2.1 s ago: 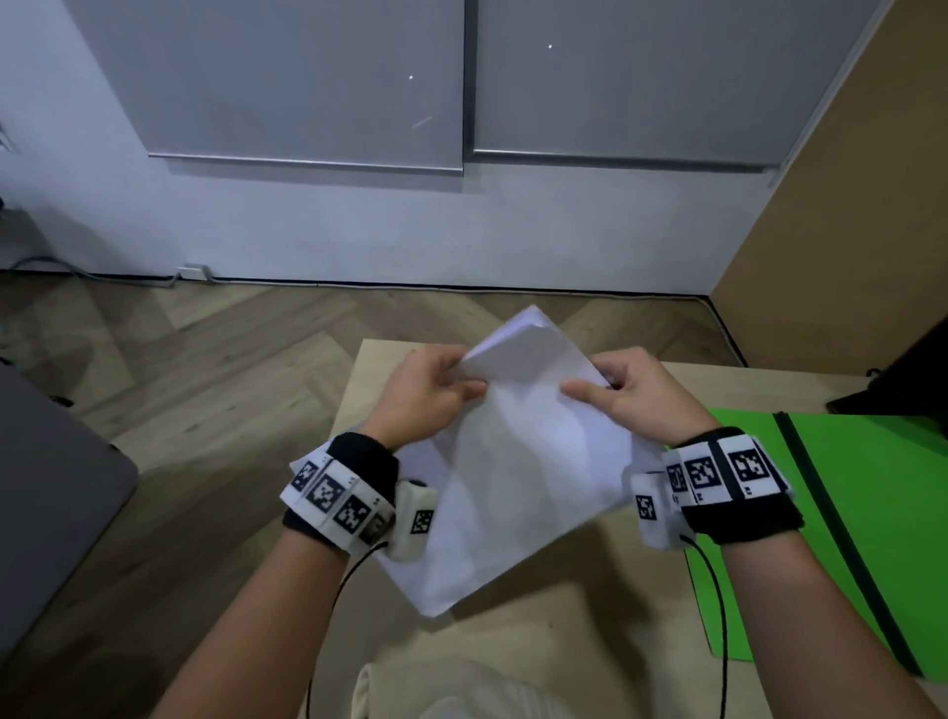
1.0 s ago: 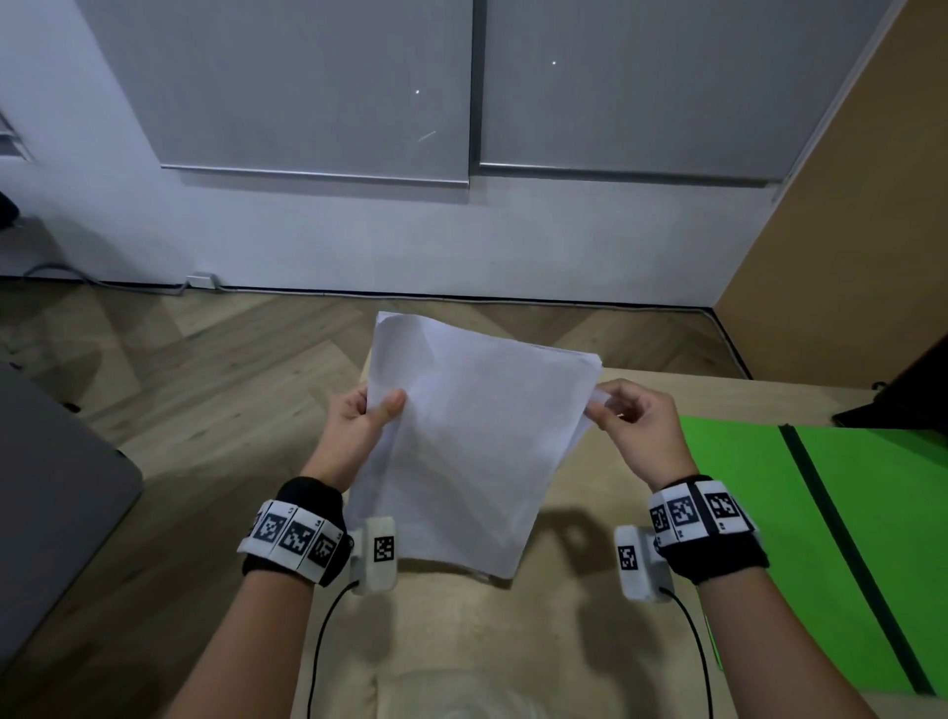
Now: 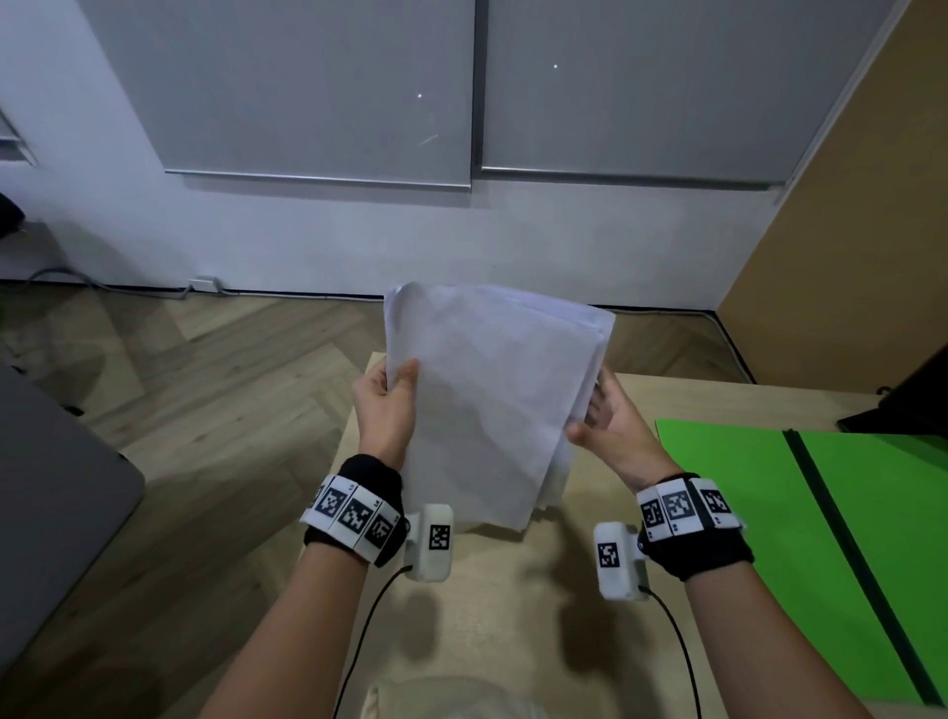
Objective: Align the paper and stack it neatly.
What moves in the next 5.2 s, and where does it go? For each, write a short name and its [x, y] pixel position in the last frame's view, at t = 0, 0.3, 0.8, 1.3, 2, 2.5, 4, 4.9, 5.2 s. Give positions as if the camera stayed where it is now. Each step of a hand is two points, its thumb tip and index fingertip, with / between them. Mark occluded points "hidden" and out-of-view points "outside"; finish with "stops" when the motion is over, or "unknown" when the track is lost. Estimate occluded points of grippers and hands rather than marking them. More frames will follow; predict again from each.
stack of white paper: [493, 403] [506, 380] [520, 419] [529, 410] [519, 437] [528, 430] [496, 458] [494, 475] [503, 457]
left hand: [413, 363]/[423, 374] [420, 342]/[437, 349] [445, 330]/[449, 364] [476, 332]/[481, 360] [482, 407]/[472, 387] [512, 376]/[480, 284] [416, 467]/[405, 441] [418, 427]/[406, 436] [448, 414]/[443, 406]
right hand: [552, 428]/[565, 363] [588, 354]/[583, 360] [603, 363]/[584, 382] [623, 338]/[611, 345] [554, 411]/[560, 386] [550, 371]/[565, 388] [585, 426]/[587, 423] [577, 459]/[585, 450] [563, 428]/[553, 429]

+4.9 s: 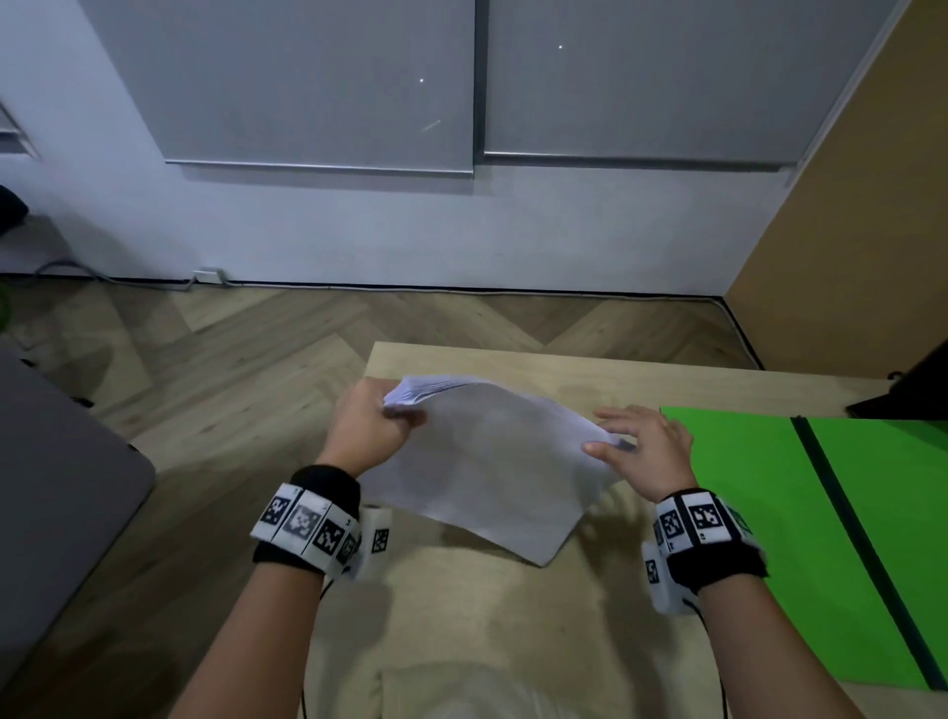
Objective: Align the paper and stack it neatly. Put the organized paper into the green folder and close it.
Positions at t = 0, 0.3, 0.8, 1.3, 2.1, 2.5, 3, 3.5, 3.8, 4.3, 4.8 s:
stack of white paper: [496, 464] [505, 446] [509, 436] [507, 436] [522, 437] [521, 430] [562, 461] [756, 555] [846, 564] [858, 561] [776, 521]
green folder with black spine: [862, 541] [862, 541] [862, 541] [862, 541] [862, 541] [862, 541] [862, 541] [862, 541] [862, 541] [837, 535] [741, 515]
left hand: [419, 416]/[407, 426] [449, 403]/[443, 395] [460, 411]/[457, 379] [427, 351]/[453, 379] [477, 360]/[478, 365] [467, 399]/[479, 397] [505, 422]/[513, 439] [653, 526]/[670, 532] [703, 544]/[678, 535] [688, 503]/[663, 490] [592, 458]/[571, 443]
right hand: [580, 447]/[588, 438] [566, 416]/[555, 418] [567, 413]/[557, 413] [612, 351]/[564, 366] [594, 359]/[564, 364] [579, 367]/[584, 373] [600, 441]/[599, 433] [814, 538]/[838, 539] [914, 563]/[946, 573] [932, 567]/outside [837, 518]/[859, 515]

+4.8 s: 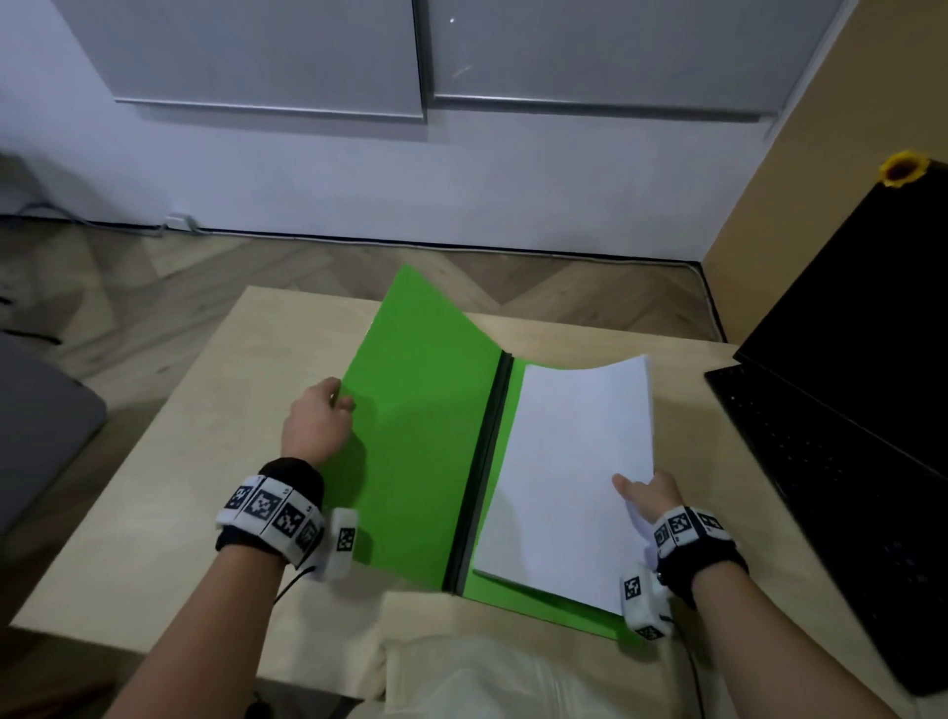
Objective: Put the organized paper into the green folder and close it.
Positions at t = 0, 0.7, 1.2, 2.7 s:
stack of white paper: [572, 477] [519, 474] [514, 481] hidden
green folder with black spine: [483, 464] [437, 462] [436, 471] [450, 450]
left hand: [346, 400]/[342, 385] [321, 408]/[330, 401] [334, 420]/[365, 431] [378, 461]/[374, 459]
right hand: [618, 476]/[654, 477] [558, 468]/[589, 462] [536, 425]/[566, 409] [512, 480]/[521, 473]

